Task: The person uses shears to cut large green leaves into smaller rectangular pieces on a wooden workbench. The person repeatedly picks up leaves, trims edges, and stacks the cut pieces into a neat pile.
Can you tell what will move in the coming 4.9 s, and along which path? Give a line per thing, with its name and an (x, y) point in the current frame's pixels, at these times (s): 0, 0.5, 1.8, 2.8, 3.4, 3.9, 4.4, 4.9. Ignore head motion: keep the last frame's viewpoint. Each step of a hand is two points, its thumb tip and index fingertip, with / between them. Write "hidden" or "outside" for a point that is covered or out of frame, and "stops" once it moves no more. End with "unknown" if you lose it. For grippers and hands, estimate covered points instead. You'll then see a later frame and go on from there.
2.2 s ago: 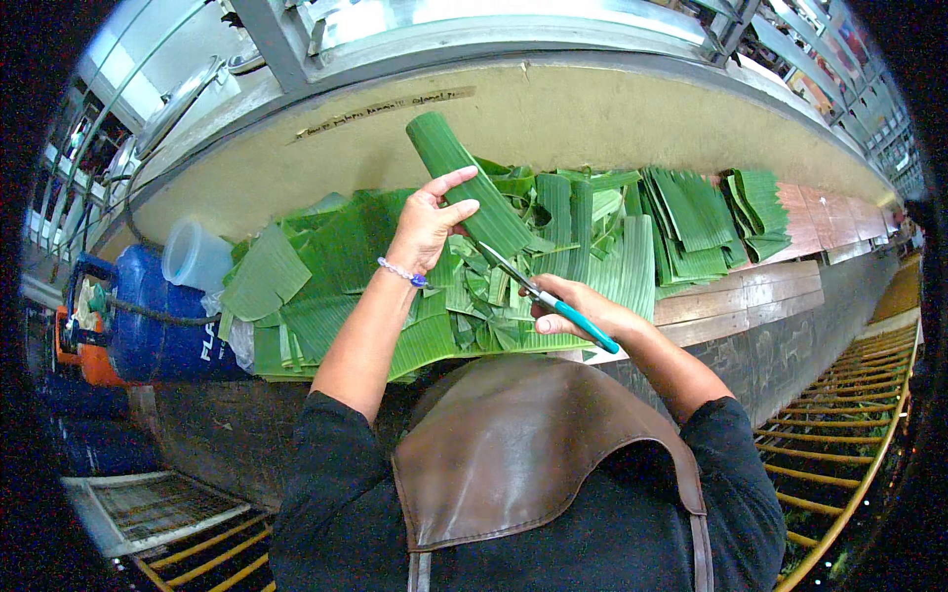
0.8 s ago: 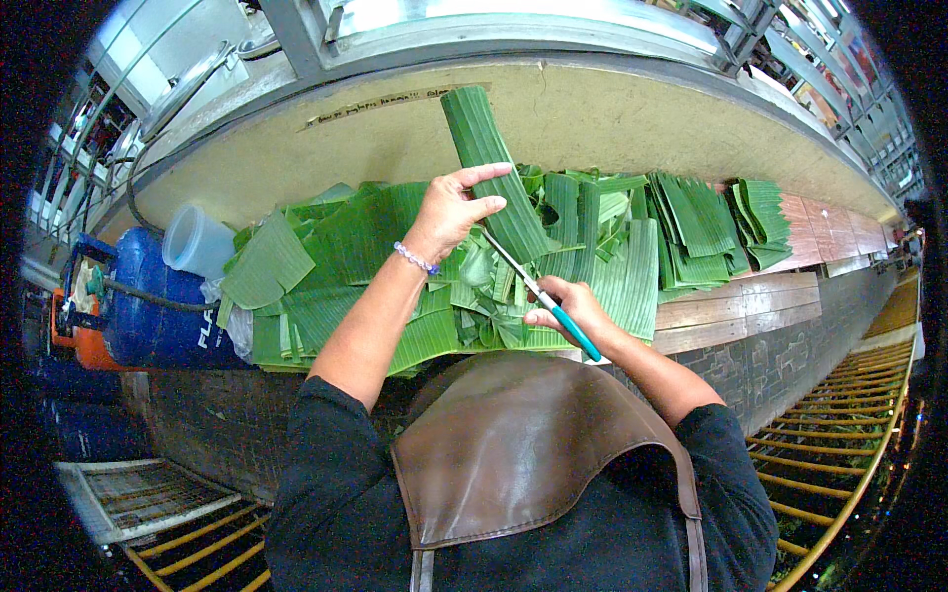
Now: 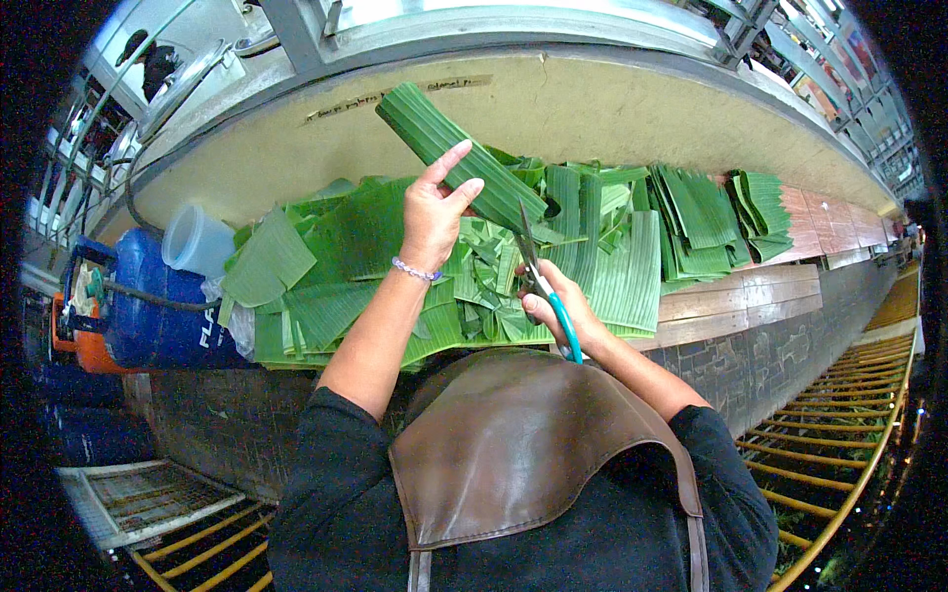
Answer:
teal-handled scissors: (542, 286) (533, 286) (541, 291) (524, 271) (512, 266) (539, 263) stops
narrow folded banana leaf: (462, 158) (457, 167) (464, 183) (431, 167) (430, 172) (454, 207) (605, 271) (740, 367)
left hand: (484, 185)/(470, 145) (479, 197)/(466, 157) (474, 211)/(475, 173) (452, 194)/(441, 157) (452, 198)/(442, 162) (459, 237)/(468, 209) (555, 298)/(581, 299) (711, 367)/(718, 369)
right hand: (518, 302)/(523, 272) (512, 303)/(519, 284) (534, 322)/(533, 292) (501, 286)/(506, 257) (491, 274)/(502, 267) (524, 278)/(554, 250) (644, 260)/(633, 255) (758, 374)/(757, 372)

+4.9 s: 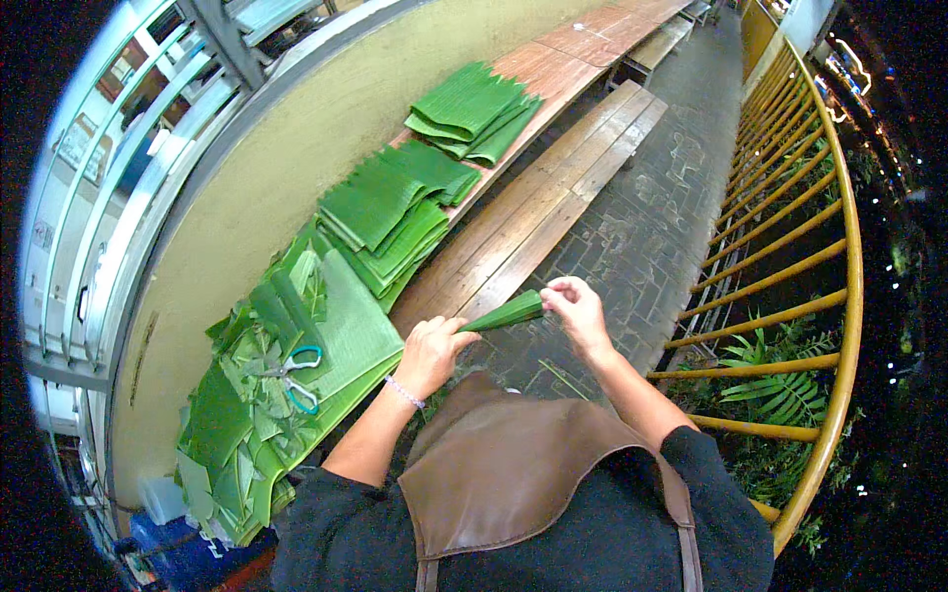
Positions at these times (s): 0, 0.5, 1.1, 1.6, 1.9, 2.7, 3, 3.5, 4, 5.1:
narrow folded banana leaf: (504, 314) (594, 239) (559, 72) (533, 68) stops
bunch of zigzag-edged banana leaf sheets: (492, 124) (492, 124) (492, 124) (510, 125) (533, 120) (545, 66) (504, 94) (495, 127) (503, 130) (501, 132)
left hand: (459, 347)/(473, 339) (554, 239)/(563, 239) (490, 183)/(479, 186) (500, 135)/(497, 144) (569, 105)/(565, 104) (513, 85)/(526, 80) (480, 93)/(479, 87) (482, 135)/(471, 132) (488, 132)/(479, 138) (472, 145)/(468, 146)
right hand: (542, 294)/(546, 290) (614, 232)/(616, 226) (592, 73)/(589, 68) (522, 120)/(519, 138) (542, 97)/(535, 102) (583, 26)/(566, 35) (549, 72)/(529, 78) (490, 134)/(486, 120) (484, 130)/(483, 131) (510, 94)/(504, 93)

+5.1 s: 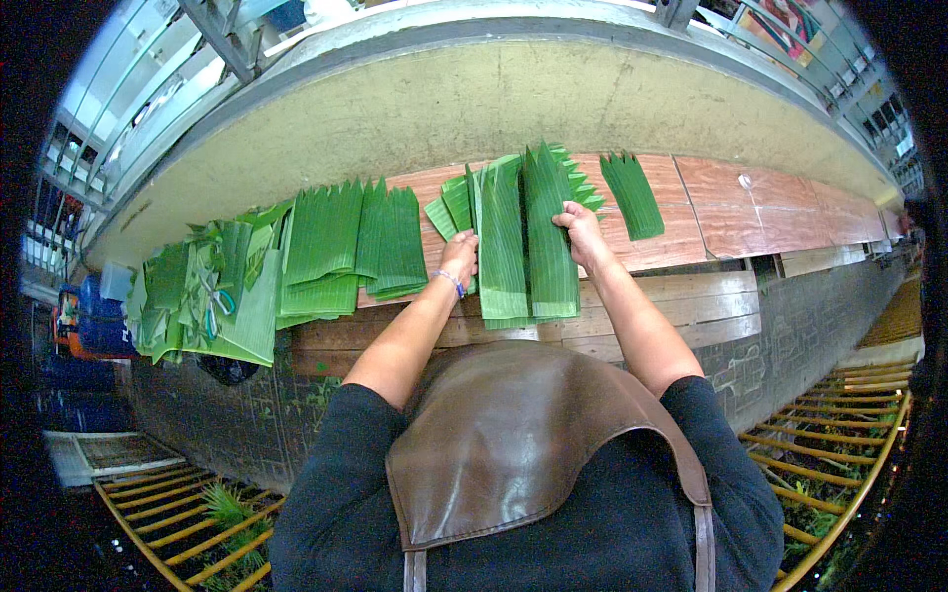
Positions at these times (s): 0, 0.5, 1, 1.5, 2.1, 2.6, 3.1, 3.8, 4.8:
bunch of zigzag-edged banana leaf sheets: (527, 240) (534, 245) (543, 244) (548, 246) (551, 235) (552, 228) (549, 238) (633, 245) (592, 243)
wide zigzag-edged banana leaf sheet: (324, 232) (324, 232) (328, 234) (324, 220) (345, 224) (349, 226) (356, 229) (554, 184) (565, 240)
left hand: (476, 235)/(478, 231) (470, 229)/(474, 228) (323, 266)/(328, 269) (337, 227)/(319, 229) (350, 251)/(334, 260) (335, 246)/(303, 247) (342, 252)/(318, 250) (496, 208)/(493, 183) (550, 245)/(525, 218)
right hand: (552, 218)/(548, 210) (495, 259)/(505, 230) (511, 256)/(517, 232) (507, 249)/(513, 229) (512, 246)/(518, 225) (513, 254)/(527, 232) (506, 256)/(525, 232) (649, 234)/(649, 215) (603, 268)/(600, 260)

